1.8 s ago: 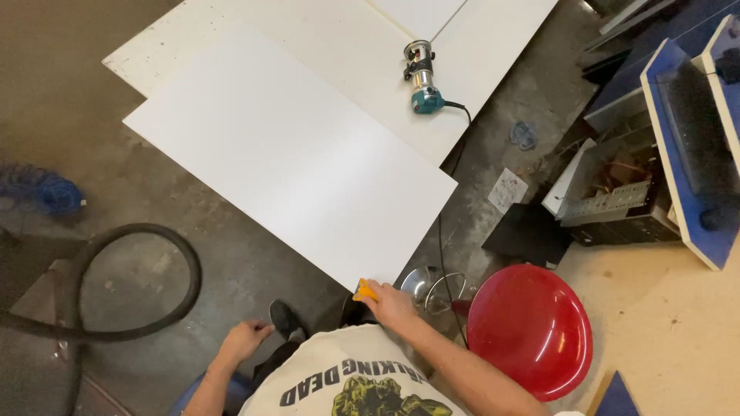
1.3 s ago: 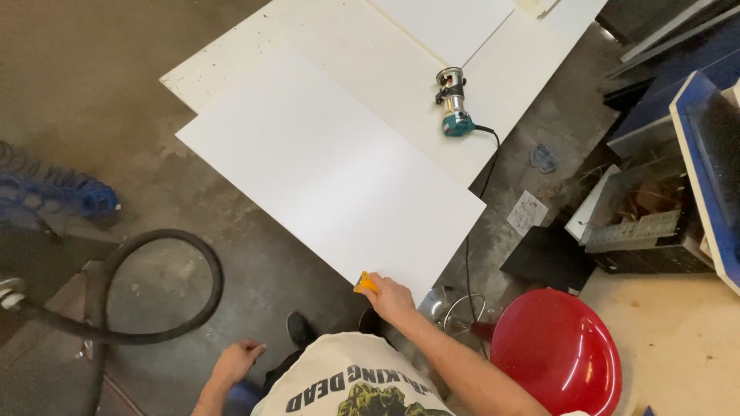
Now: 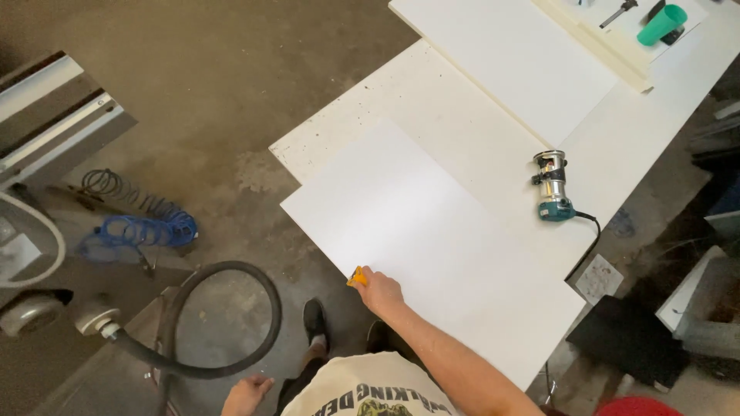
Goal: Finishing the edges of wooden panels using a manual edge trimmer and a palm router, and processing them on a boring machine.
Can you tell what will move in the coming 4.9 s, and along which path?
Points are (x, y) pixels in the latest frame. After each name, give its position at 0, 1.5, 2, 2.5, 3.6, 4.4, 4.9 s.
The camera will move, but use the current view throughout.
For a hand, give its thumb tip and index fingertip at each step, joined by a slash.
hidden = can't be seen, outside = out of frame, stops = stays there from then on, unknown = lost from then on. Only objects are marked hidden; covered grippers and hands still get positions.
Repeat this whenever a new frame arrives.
yellow manual edge trimmer: (358, 277) (290, 214) (287, 206) (306, 212) (399, 315) (468, 392) (446, 365)
right hand: (357, 283)/(364, 273) (284, 217)/(298, 217) (279, 209)/(297, 210) (297, 210)/(313, 215) (392, 315)/(396, 320) (462, 393)/(462, 393) (445, 372)/(451, 354)

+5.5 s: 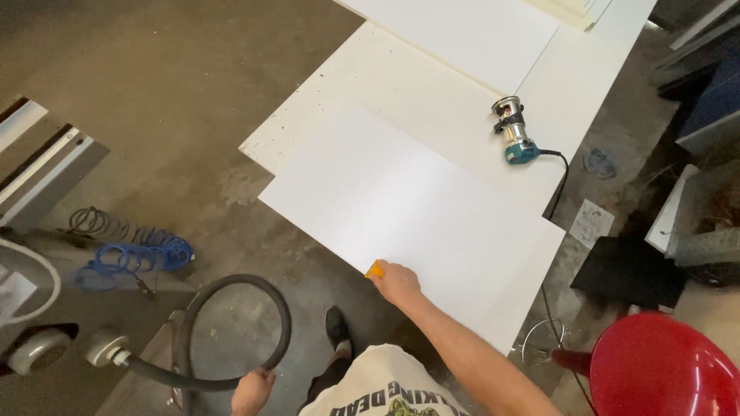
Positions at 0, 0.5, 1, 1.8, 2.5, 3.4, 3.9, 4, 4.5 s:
yellow manual edge trimmer: (376, 270) (379, 272) (373, 268) (511, 356) (528, 370) (472, 339) (461, 335) (525, 341) outside
left hand: (275, 373)/(270, 382) (292, 360)/(288, 369) (303, 341)/(302, 344) (437, 345)/(444, 308) (462, 404)/(465, 402) (359, 331)/(350, 334) (395, 324)/(400, 314) (408, 329)/(428, 302) (502, 404)/(538, 401)
right hand: (376, 276)/(381, 271) (378, 277)/(382, 271) (376, 270)/(378, 258) (512, 361)/(515, 352) (528, 375)/(532, 365) (469, 345)/(470, 329) (464, 339)/(465, 324) (524, 346)/(526, 333) outside

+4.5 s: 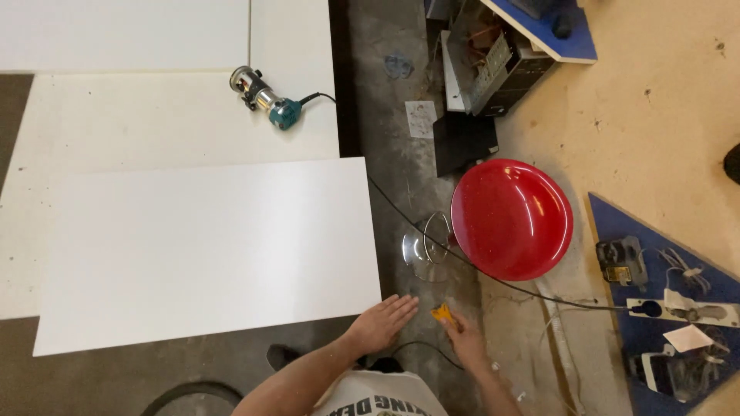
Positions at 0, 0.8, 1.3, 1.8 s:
yellow manual edge trimmer: (443, 314) (372, 263) (366, 173) (318, 162)
left hand: (398, 332)/(418, 309) (207, 308)/(160, 303) unknown
right hand: (444, 319)/(449, 312) (370, 266)/(378, 255) (361, 176)/(372, 169) (315, 165)/(316, 155)

